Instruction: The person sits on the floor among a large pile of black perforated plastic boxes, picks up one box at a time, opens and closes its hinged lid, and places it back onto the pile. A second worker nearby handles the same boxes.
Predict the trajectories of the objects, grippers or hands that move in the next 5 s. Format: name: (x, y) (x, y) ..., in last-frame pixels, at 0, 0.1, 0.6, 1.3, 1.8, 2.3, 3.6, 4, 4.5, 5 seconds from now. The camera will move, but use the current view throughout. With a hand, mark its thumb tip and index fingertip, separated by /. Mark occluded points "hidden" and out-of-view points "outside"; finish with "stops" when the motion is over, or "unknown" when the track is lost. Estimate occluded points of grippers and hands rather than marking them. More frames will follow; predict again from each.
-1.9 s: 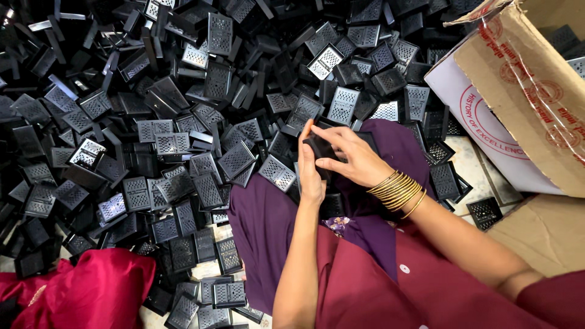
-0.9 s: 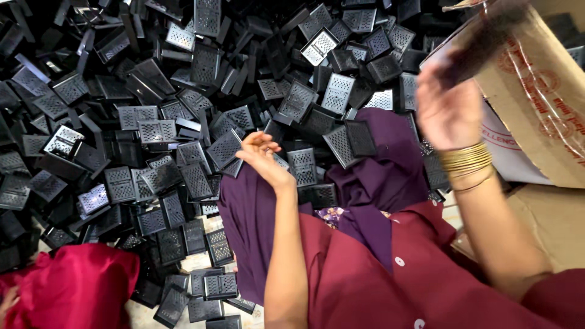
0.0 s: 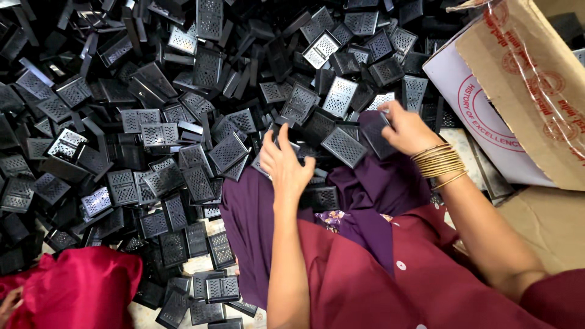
black perforated box half: hidden hidden hidden (286, 98) (285, 143) (302, 150) (308, 153) (293, 173) (291, 173) hidden
black perforated box half: hidden hidden (355, 81) (371, 97) (346, 119) (311, 141) (315, 150) (295, 168) (293, 168) hidden
left hand: (310, 156)/(285, 126) (316, 148)/(302, 120) (304, 135)/(299, 135) (296, 98)/(290, 86) (275, 140)/(276, 122) (284, 141)/(294, 119) (281, 143)/(294, 126) (240, 163)/(268, 170) (246, 158)/(271, 171) (237, 162)/(259, 145)
right hand: (382, 132)/(382, 107) (374, 142)/(381, 111) (343, 94)/(359, 65) (361, 112)/(377, 72) (347, 138)/(345, 98) (310, 158)/(309, 113) (312, 172)/(308, 122) (310, 184)/(304, 162) (310, 184)/(311, 169) (362, 155)/(356, 111)

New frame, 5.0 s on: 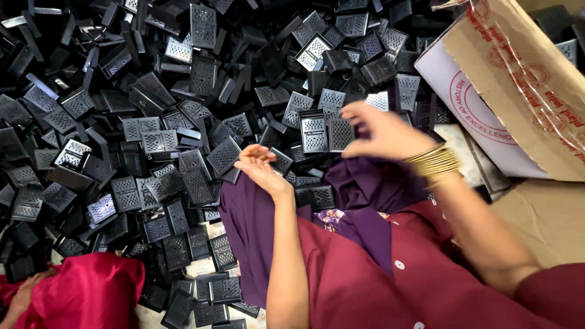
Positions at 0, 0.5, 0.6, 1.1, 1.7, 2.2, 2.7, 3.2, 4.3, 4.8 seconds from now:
black perforated box half: (341, 134) (344, 125) (338, 141) (339, 116) (313, 131) (299, 142) (306, 148) (305, 152) (441, 53) hidden
black perforated box half: hidden hidden hidden (296, 145) (315, 165) (299, 162) (300, 157) (302, 155) (436, 60) hidden
left hand: (235, 165)/(257, 149) (273, 141)/(287, 134) (286, 141)/(309, 134) (290, 143)/(295, 131) (297, 142)/(326, 140) (280, 140)/(294, 128) (282, 143)/(296, 122) (283, 143)/(295, 122) (241, 163)/(265, 144) (244, 158)/(261, 151)
right hand: (356, 154)/(349, 111) (347, 133)/(344, 117) (342, 147)/(334, 133) (347, 127)/(345, 119) (326, 134)/(322, 120) (314, 166)/(317, 150) (306, 164)/(305, 122) (307, 172)/(300, 131) (408, 86)/(388, 68) (357, 74)/(360, 68)

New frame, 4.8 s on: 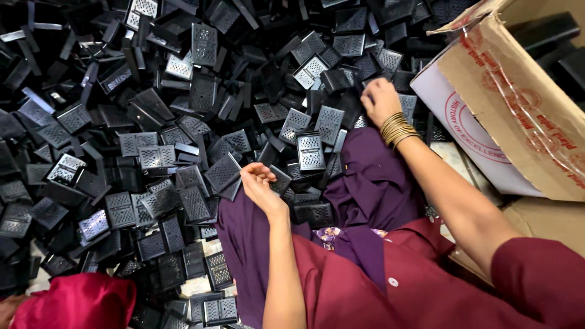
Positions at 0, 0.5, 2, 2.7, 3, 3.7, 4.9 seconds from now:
black plastic box: (373, 90) (340, 111) (303, 157) (297, 164) (299, 157) (297, 160) (439, 61)
left hand: (243, 173)/(259, 166) (250, 168)/(264, 165) (280, 155)/(290, 137) (277, 156)/(285, 137) (280, 154)/(288, 136) (272, 159)/(282, 138) (240, 172)/(263, 160)
right hand: (355, 92)/(358, 86) (329, 93)/(335, 95) (305, 170)/(309, 134) (300, 180)/(297, 142) (303, 171)/(303, 132) (298, 179)/(297, 137) (444, 89)/(414, 80)

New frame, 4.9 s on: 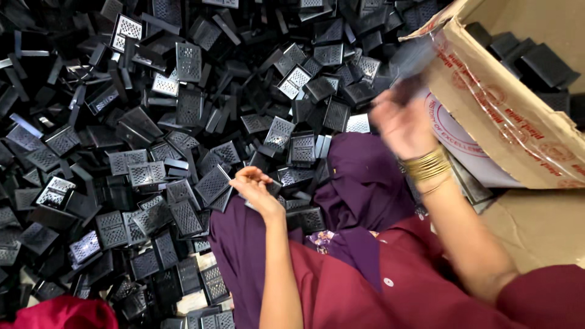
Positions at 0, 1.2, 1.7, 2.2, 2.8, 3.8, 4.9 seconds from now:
black perforated box half: hidden hidden hidden hidden hidden (340, 150) (302, 165)
left hand: (231, 184)/(253, 170) (242, 191)/(249, 186) (247, 188)/(253, 186) (251, 184)/(254, 179) (239, 183)/(244, 165) (302, 163)/(280, 145) (271, 175)/(275, 150)
right hand: (418, 91)/(390, 85) (254, 135)/(247, 129) (277, 53)/(308, 40) (268, 80)/(279, 68) (282, 172)/(279, 167) (338, 163)/(345, 138) (309, 185)/(300, 155)

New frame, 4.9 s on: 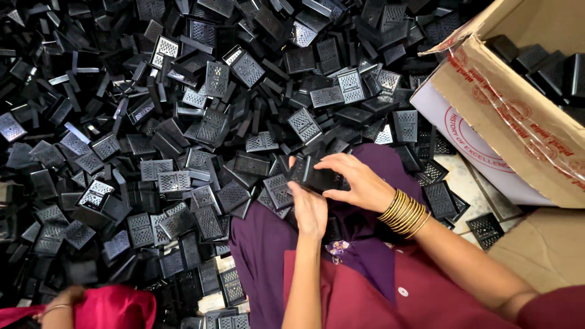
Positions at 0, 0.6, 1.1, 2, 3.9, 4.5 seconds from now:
black perforated box half: (305, 174) (307, 184) (307, 186) (307, 181) hidden hidden
left hand: (290, 184)/(294, 160) (295, 179)/(299, 159) (295, 179)/(299, 160) (290, 181)/(294, 162) (212, 301)/(195, 312) (292, 190)/(262, 179)
right hand: (326, 195)/(318, 166) (313, 193)/(306, 154) (314, 195)/(307, 159) (313, 197)/(310, 157) (328, 180)/(314, 173) (331, 164)/(325, 151)

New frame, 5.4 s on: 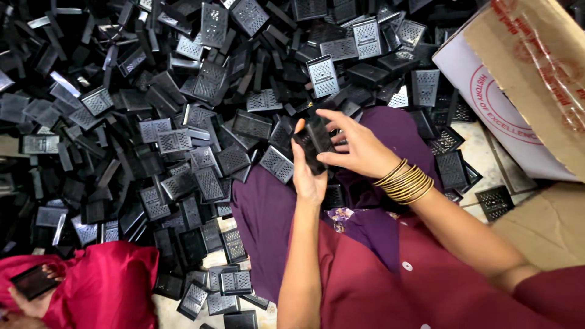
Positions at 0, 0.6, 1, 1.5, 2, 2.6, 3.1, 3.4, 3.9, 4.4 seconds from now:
black perforated box half: (321, 137) (377, 103) (374, 108) (366, 110) (309, 141) (310, 147) (313, 147) (315, 148) (295, 173) (308, 159)
black perforated box half: (308, 151) (250, 130) hidden hidden hidden hidden hidden hidden hidden hidden
black perforated box half: hidden hidden (252, 83) (269, 123) (299, 150) (303, 150) (308, 151) (310, 151) (294, 177) (307, 163)
left hand: (291, 145)/(298, 123) (263, 128)/(240, 118) (273, 99)/(264, 76) (258, 116)/(254, 92) (278, 145)/(286, 121) (289, 145)/(293, 121) (293, 144)/(300, 121) (287, 144)/(298, 121) (246, 165)/(276, 172) (274, 147)/(286, 155)
right hand: (324, 159)/(323, 111) (373, 109)/(381, 84) (364, 114)/(373, 85) (362, 117)/(366, 87) (308, 161)/(305, 112) (311, 168)/(303, 125) (313, 168)/(306, 125) (313, 169)/(305, 119) (312, 188)/(304, 166) (318, 173)/(318, 156)

